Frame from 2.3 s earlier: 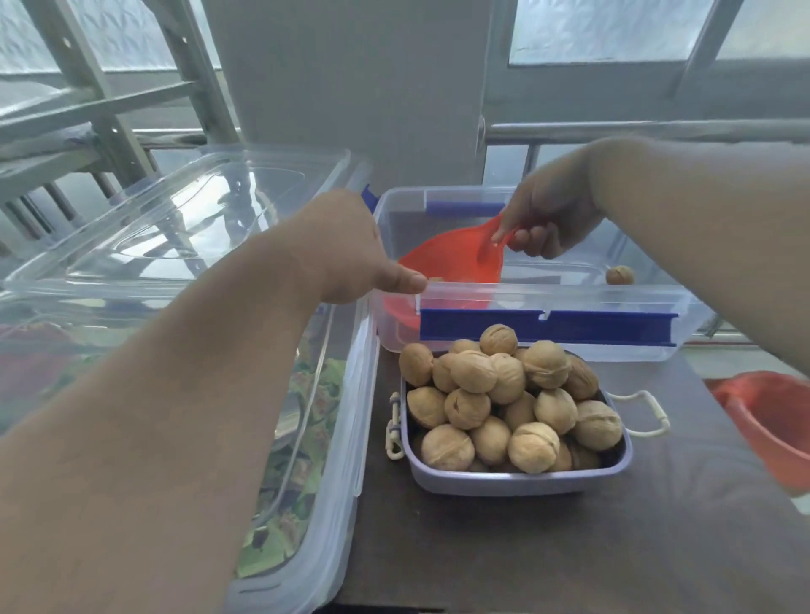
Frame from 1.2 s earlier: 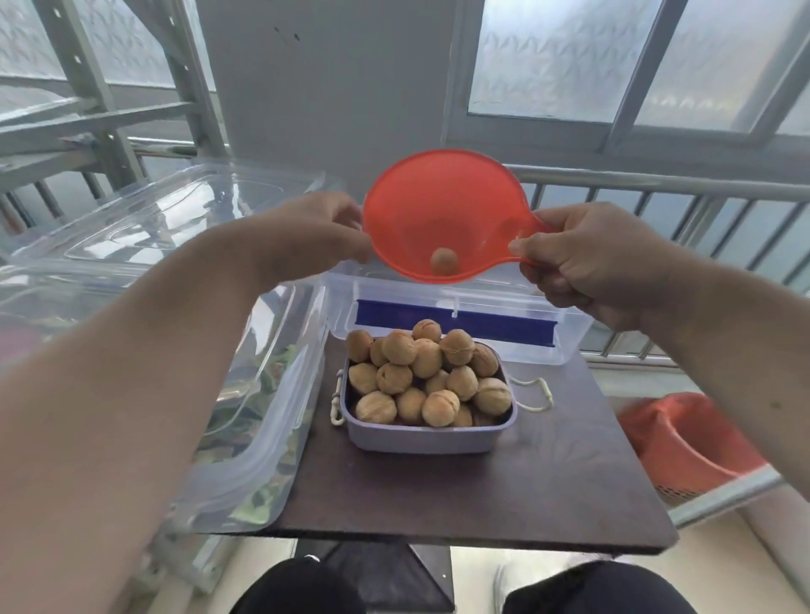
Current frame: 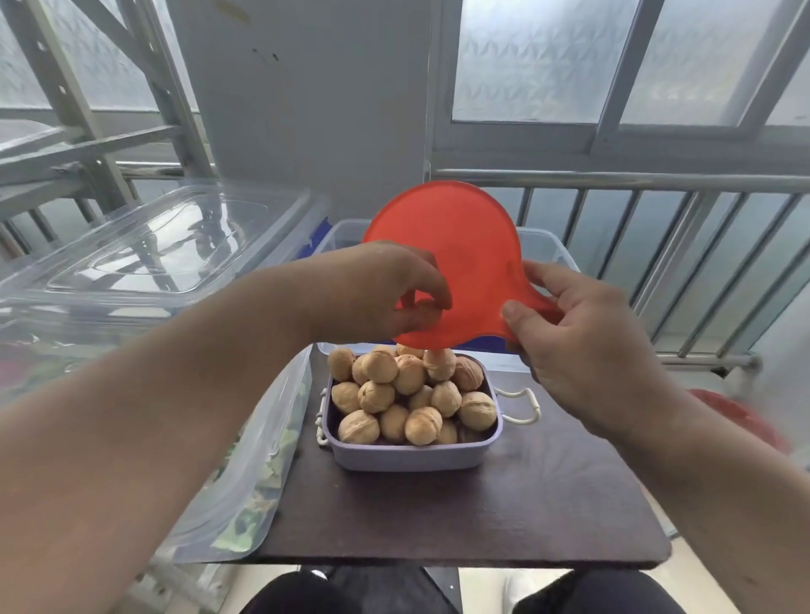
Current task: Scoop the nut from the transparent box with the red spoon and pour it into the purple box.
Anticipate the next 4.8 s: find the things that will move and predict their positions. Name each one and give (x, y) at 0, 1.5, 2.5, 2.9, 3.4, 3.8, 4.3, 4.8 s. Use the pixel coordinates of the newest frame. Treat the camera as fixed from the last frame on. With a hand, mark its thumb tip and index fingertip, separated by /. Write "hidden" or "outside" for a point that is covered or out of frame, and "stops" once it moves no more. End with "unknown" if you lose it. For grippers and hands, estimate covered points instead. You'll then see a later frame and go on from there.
red plastic spoon: (445, 263) (502, 223) (419, 290) (509, 277) (492, 289) (479, 298) (379, 243) (420, 250)
walnut: (533, 299) (533, 299) hidden hidden hidden hidden (362, 270) (384, 286)
left hand: (437, 312)/(451, 310) (389, 301)/(376, 285) (348, 307)/(347, 290) (351, 306)/(344, 295) (347, 307)/(342, 296) (348, 309)/(342, 293) (347, 273)/(352, 227) (406, 303)/(422, 288)
right hand: (509, 296)/(498, 254) (582, 225)/(522, 188) (474, 246)/(435, 265) (537, 233)/(511, 250) unknown

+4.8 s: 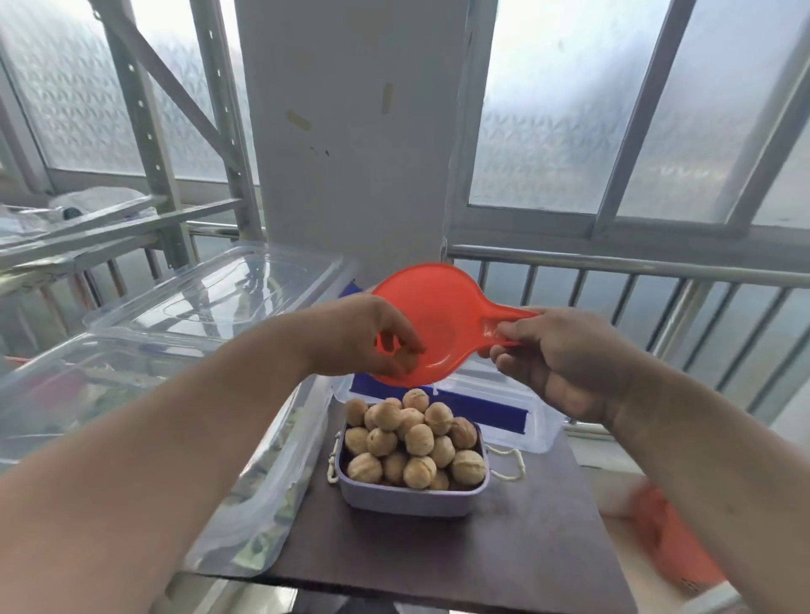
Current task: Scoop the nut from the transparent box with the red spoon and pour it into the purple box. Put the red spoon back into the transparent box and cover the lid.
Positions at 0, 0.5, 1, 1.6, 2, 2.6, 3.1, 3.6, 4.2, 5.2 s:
red plastic spoon: (428, 323) (480, 334) (490, 324) (492, 325) (492, 324) (490, 327) (476, 324) (472, 320) (482, 300) (435, 191)
walnut: (395, 347) (427, 375) (403, 383) (405, 393) (396, 394) stops
left hand: (413, 364)/(427, 353) (429, 388)/(439, 376) (408, 390)/(413, 381) (416, 380)/(419, 368) (399, 380)/(402, 377) (369, 359)/(383, 351) (355, 356)/(373, 346) (353, 360)/(372, 346) (409, 312)/(403, 276) (404, 161)/(398, 164)
right hand: (501, 333)/(485, 330) (545, 371)/(526, 359) (560, 357)/(545, 346) (558, 359)/(544, 349) (554, 362)/(537, 354) (547, 366)/(530, 359) (532, 355)/(516, 350) (527, 349)/(512, 342) (543, 332)/(529, 327) (507, 193)/(499, 188)

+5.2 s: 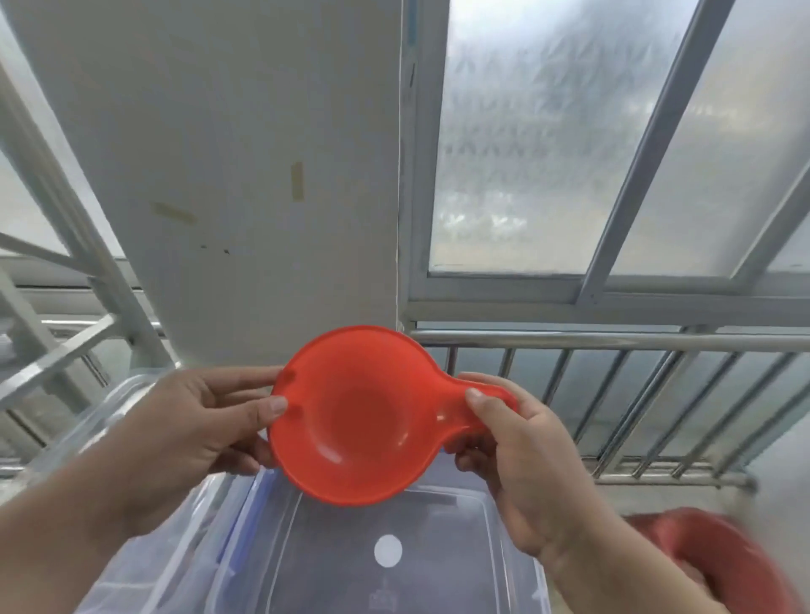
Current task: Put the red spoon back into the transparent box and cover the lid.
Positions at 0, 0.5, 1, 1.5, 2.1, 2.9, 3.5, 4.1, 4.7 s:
red plastic spoon: (361, 415) (278, 420) (335, 454) (364, 544) (356, 531) (359, 541) stops
transparent box lid: (127, 424) (127, 424) (127, 424) (127, 424) (127, 424) (154, 518) (236, 431) (325, 226) (349, 213)
left hand: (301, 413)/(300, 382) (136, 413)/(168, 372) (240, 442)/(255, 407) (311, 548)/(316, 533) (256, 503)/(261, 461) outside/(31, 476) (27, 464)/(38, 372) (73, 189)/(47, 67) (77, 146)/(139, 4)
right hand: (469, 396)/(457, 383) (463, 395)/(437, 371) (404, 455)/(425, 412) (397, 539)/(426, 515) (384, 513)/(427, 472) (194, 522)/(202, 481) (304, 462)/(283, 435) (378, 290)/(378, 228) outside/(475, 14)

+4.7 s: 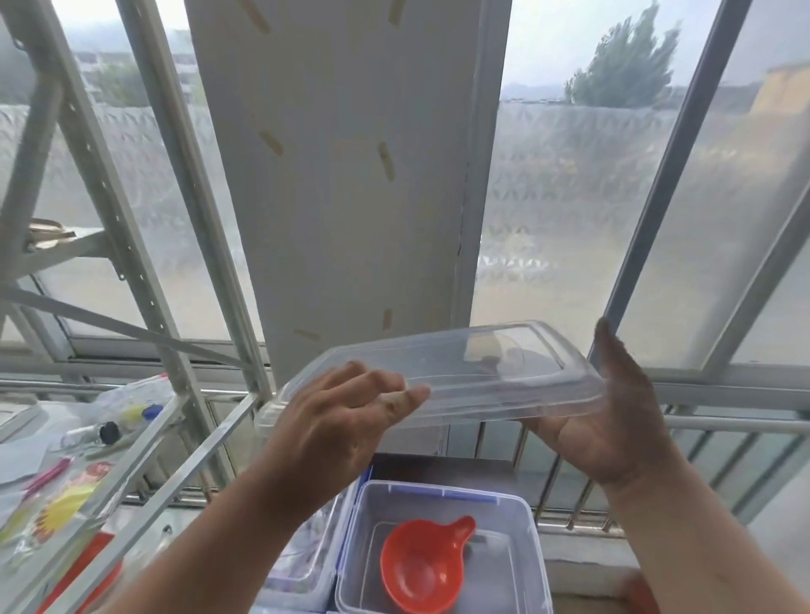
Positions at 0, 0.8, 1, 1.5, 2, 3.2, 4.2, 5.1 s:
transparent box lid: (443, 377) (425, 401) (440, 445) (445, 547) (446, 550) (447, 549) (445, 567) (444, 563)
left hand: (390, 403)/(420, 375) (349, 410)/(320, 347) (354, 452)/(351, 424) (370, 538)/(347, 516) (369, 542)/(350, 511) (382, 506)/(370, 486) (417, 479)/(405, 471) (416, 479)/(404, 477)
right hand: (594, 322)/(508, 343) (518, 444)/(520, 436) (529, 469)/(529, 461) (527, 541)/(528, 543) (528, 554)/(526, 549) (509, 520)/(521, 489) (461, 481)/(473, 482) (464, 480)/(478, 484)

